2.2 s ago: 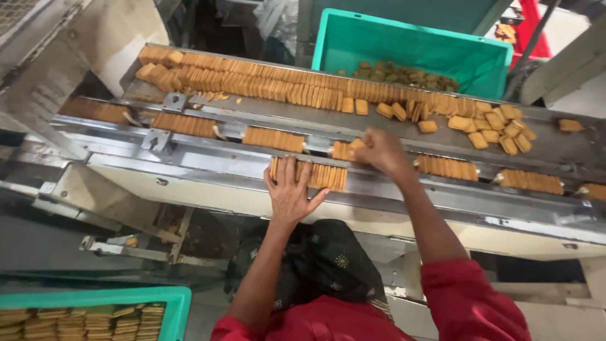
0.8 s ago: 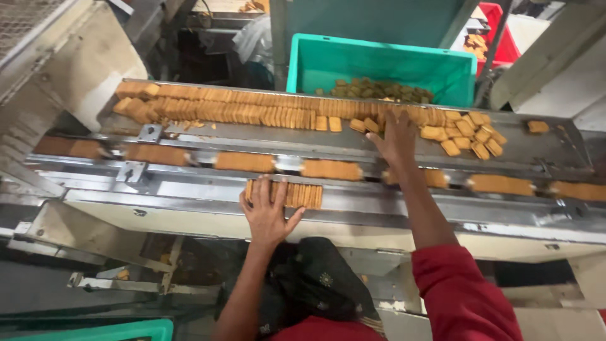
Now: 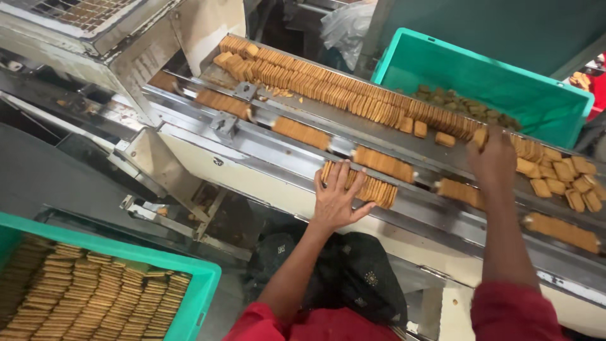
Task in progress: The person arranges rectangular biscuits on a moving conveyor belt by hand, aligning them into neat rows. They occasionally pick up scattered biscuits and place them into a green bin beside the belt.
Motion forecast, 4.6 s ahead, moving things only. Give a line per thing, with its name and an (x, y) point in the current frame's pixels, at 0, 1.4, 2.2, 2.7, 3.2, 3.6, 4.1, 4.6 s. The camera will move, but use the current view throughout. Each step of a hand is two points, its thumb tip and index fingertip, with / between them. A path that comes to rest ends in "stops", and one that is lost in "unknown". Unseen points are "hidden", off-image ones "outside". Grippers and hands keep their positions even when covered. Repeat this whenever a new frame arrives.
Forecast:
small handful of biscuits: (483, 138) (413, 210) (404, 208) (409, 208) hidden hidden hidden hidden
single rectangular biscuit: hidden (491, 175) (491, 175) (491, 175) (491, 175) (461, 144) hidden hidden
right hand: (473, 141)/(489, 122) (404, 215)/(420, 199) (388, 218)/(403, 201) (402, 217)/(412, 212) (475, 187)/(477, 184) (454, 147)/(460, 144) (433, 136)/(441, 134) (427, 135)/(439, 127)

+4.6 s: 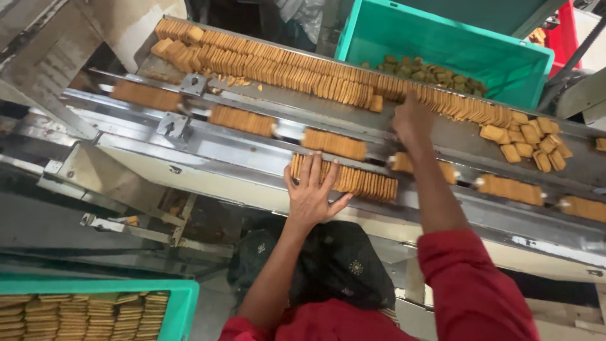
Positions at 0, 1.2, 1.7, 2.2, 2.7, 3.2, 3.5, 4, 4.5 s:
long row of upright biscuits: (344, 178) (350, 181) (355, 183) (393, 198) stops
small stack of biscuits: hidden hidden hidden hidden hidden (564, 162) (556, 152) (509, 150) (550, 165)
left hand: (351, 194)/(335, 161) (347, 194)/(337, 164) (352, 195)/(351, 173) (389, 206)/(392, 189) (374, 202)/(367, 178) (368, 203)/(372, 184) (368, 202)/(370, 182) stops
right hand: (398, 110)/(409, 100) (386, 202)/(395, 189) (353, 192)/(363, 176) (392, 204)/(400, 190) (425, 210)/(438, 197) (514, 181)/(517, 180) (538, 161)/(547, 161) (497, 154)/(518, 144) (547, 168)/(562, 161)

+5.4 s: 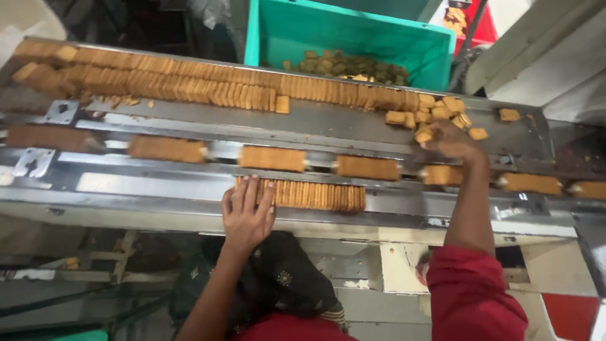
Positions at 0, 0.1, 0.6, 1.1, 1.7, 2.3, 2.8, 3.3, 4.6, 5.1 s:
long row of upright biscuits: (300, 194) (300, 194) (300, 194) (300, 194) (300, 194) (300, 194) (300, 194) (312, 195) (231, 190) (231, 189)
small stack of biscuits: (425, 135) (423, 136) (414, 135) (392, 117) (395, 117) (375, 124) (399, 206) (379, 202) hidden hidden
single rectangular biscuit: (395, 117) (395, 117) (395, 117) (360, 121) (339, 122) (339, 122) (339, 122) (339, 122) (339, 122) (383, 109)
left hand: (270, 204)/(268, 182) (269, 204)/(268, 182) (268, 206)/(267, 183) (267, 204)/(266, 182) (267, 204)/(267, 182) (272, 204)/(270, 181) (274, 205)/(271, 182) (275, 206)/(270, 183) (226, 200)/(191, 172) (228, 199)/(193, 174)
right hand: (421, 146)/(429, 125) (420, 149)/(428, 128) (411, 144)/(424, 127) (383, 127)/(391, 109) (390, 128)/(396, 120) (370, 129)/(384, 103) (388, 209)/(409, 191) (365, 211)/(376, 191) (352, 142)/(358, 137) (383, 110)/(386, 108)

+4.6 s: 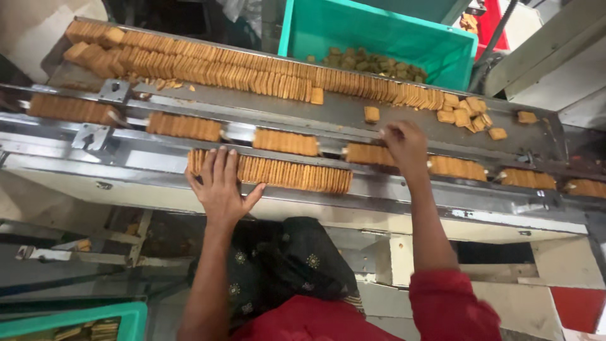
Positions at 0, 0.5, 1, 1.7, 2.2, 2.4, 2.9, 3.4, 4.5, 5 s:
single rectangular biscuit: (372, 114) (410, 105) hidden hidden hidden hidden hidden hidden hidden hidden
small bunch of biscuits: (454, 117) (454, 117) (457, 116) (437, 121) (464, 126) (460, 124) (441, 123) (421, 125) (360, 189) (365, 186)
right hand: (384, 133)/(390, 128) (410, 106)/(412, 104) (462, 118)/(472, 112) (428, 131)/(442, 117) (455, 133)/(468, 126) (464, 125)/(470, 121) (439, 130)/(441, 122) (415, 130)/(426, 112) (347, 207)/(371, 179) (370, 198)/(378, 178)

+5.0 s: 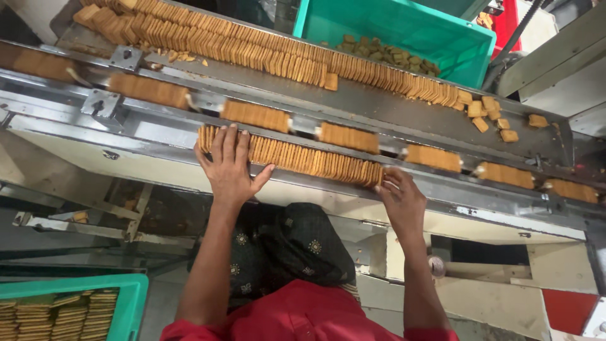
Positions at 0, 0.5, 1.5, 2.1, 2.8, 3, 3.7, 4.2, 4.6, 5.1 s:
left hand: (273, 164)/(244, 132) (272, 164)/(244, 132) (271, 162)/(244, 130) (276, 160)/(248, 131) (273, 163)/(247, 130) (280, 162)/(254, 126) (458, 162)/(459, 159) (509, 221)/(528, 206) (497, 246)/(522, 224) (488, 225)/(525, 203)
right hand: (378, 187)/(388, 168) (362, 185)/(374, 164) (464, 127)/(479, 114) (470, 125)/(479, 105) (392, 136)/(397, 129) (401, 138)/(409, 134) (464, 163)/(479, 140) (543, 184)/(569, 167) (602, 206)/outside (572, 185)/(603, 188)

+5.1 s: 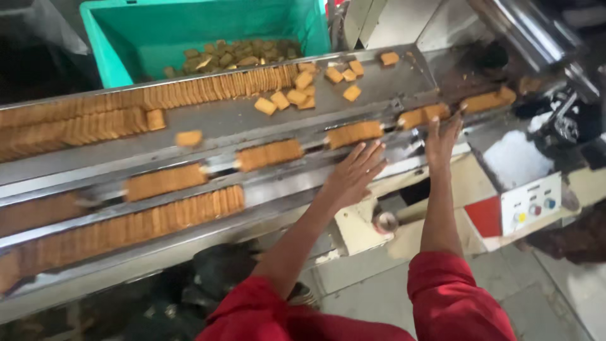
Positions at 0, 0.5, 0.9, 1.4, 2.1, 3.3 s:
left hand: (368, 194)/(386, 161) (319, 214)/(334, 187) (297, 235)/(312, 201) (295, 235)/(311, 202) (294, 229)/(312, 198) (301, 232)/(316, 195)
right hand: (431, 117)/(456, 108) (357, 178)/(374, 164) (344, 186)/(358, 170) (344, 187)/(356, 170) (352, 196)/(364, 176) (514, 204)/(538, 208)

